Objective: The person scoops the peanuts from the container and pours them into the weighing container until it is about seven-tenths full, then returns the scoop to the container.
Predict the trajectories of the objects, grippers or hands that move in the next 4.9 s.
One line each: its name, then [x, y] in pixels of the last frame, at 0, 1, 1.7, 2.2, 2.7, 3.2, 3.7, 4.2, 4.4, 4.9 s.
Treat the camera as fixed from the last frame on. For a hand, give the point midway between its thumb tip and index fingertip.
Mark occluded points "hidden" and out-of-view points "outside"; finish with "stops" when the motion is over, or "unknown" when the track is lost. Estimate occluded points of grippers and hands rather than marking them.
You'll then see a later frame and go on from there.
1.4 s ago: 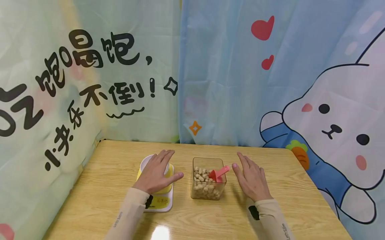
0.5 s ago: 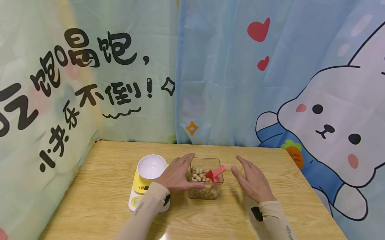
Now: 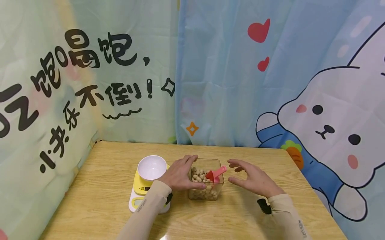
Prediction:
right hand: [237, 166] [227, 172] [229, 171] [229, 170] [230, 168] [228, 168] [229, 169] [228, 167] [229, 167] [233, 167]

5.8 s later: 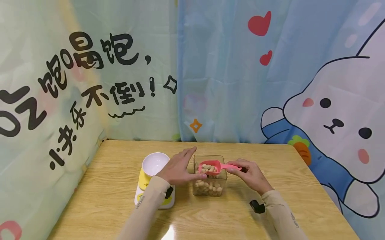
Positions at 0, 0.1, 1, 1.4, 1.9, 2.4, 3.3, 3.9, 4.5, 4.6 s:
pink plastic scoop: [218, 167] [218, 167] [218, 166] [218, 166] [220, 164] [212, 158] [179, 150] [175, 155] [176, 158] [176, 158]
scoopful of peanuts: [208, 169] [208, 168] [208, 168] [208, 167] [210, 165] [201, 159] [169, 152] [166, 158] [160, 165] [157, 167]
left hand: [213, 157] [209, 154] [173, 156] stops
right hand: [237, 163] [237, 164] [237, 164] [237, 163] [239, 160] [231, 156] [200, 147] [194, 151] [193, 154] [192, 154]

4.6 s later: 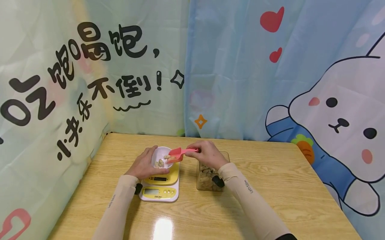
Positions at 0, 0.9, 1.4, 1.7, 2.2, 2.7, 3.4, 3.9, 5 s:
pink plastic scoop: [182, 153] [185, 152] [196, 150] [205, 149] [223, 152] [226, 159] [225, 160] stops
left hand: [178, 155] [178, 155] [178, 155] [178, 155] [178, 156] [178, 156] [180, 154] [210, 158] [221, 160]
right hand: [198, 150] [205, 149] [216, 148] [225, 148] [241, 152] [243, 156] [240, 158] stops

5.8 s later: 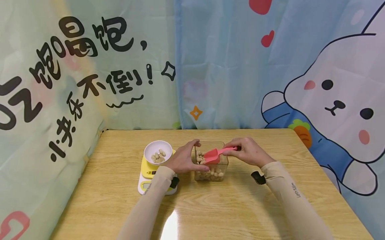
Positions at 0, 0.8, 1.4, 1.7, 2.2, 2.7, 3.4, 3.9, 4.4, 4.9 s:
pink plastic scoop: [218, 153] [214, 153] [214, 153] [213, 152] [216, 150] [212, 152] [212, 153] [212, 150] [209, 154] [211, 153]
right hand: [233, 150] [229, 150] [228, 149] [228, 150] [232, 147] [227, 150] [227, 149] [228, 147] [222, 151] [227, 149]

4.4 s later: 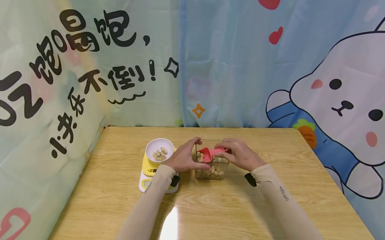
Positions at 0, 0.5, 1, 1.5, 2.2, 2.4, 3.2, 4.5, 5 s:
pink plastic scoop: [212, 153] [214, 152] [217, 152] [218, 152] [218, 151] [218, 152] [218, 152] [219, 146] [200, 139]
scoopful of peanuts: hidden [200, 156] [202, 152] [202, 152] [202, 151] [202, 151] [202, 151] [202, 145] [186, 139]
left hand: [218, 150] [218, 150] [217, 149] [216, 148] [197, 140] [186, 139] [177, 146] stops
right hand: [225, 150] [229, 149] [236, 149] [237, 149] [237, 149] [236, 149] [237, 149] [237, 144] [221, 138]

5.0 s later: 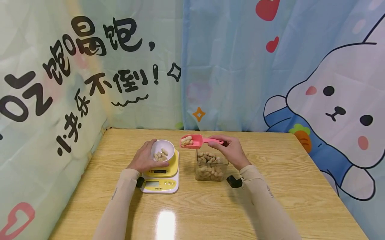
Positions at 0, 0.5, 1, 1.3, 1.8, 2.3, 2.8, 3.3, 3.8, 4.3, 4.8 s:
pink plastic scoop: [201, 141] [184, 144] [181, 148] [183, 148] [196, 142] [214, 142] [225, 146] [227, 147] [226, 148] [222, 153] [217, 157]
scoopful of peanuts: [186, 141] [170, 147] [161, 155] stops
left hand: [178, 149] [177, 148] [178, 149] [178, 149] [178, 149] [177, 149] [179, 148] [207, 148] [216, 151] stops
right hand: [221, 139] [201, 141] [198, 146] [201, 147] [214, 141] [232, 141] [242, 144] [244, 145] [242, 145] [235, 150] [231, 154]

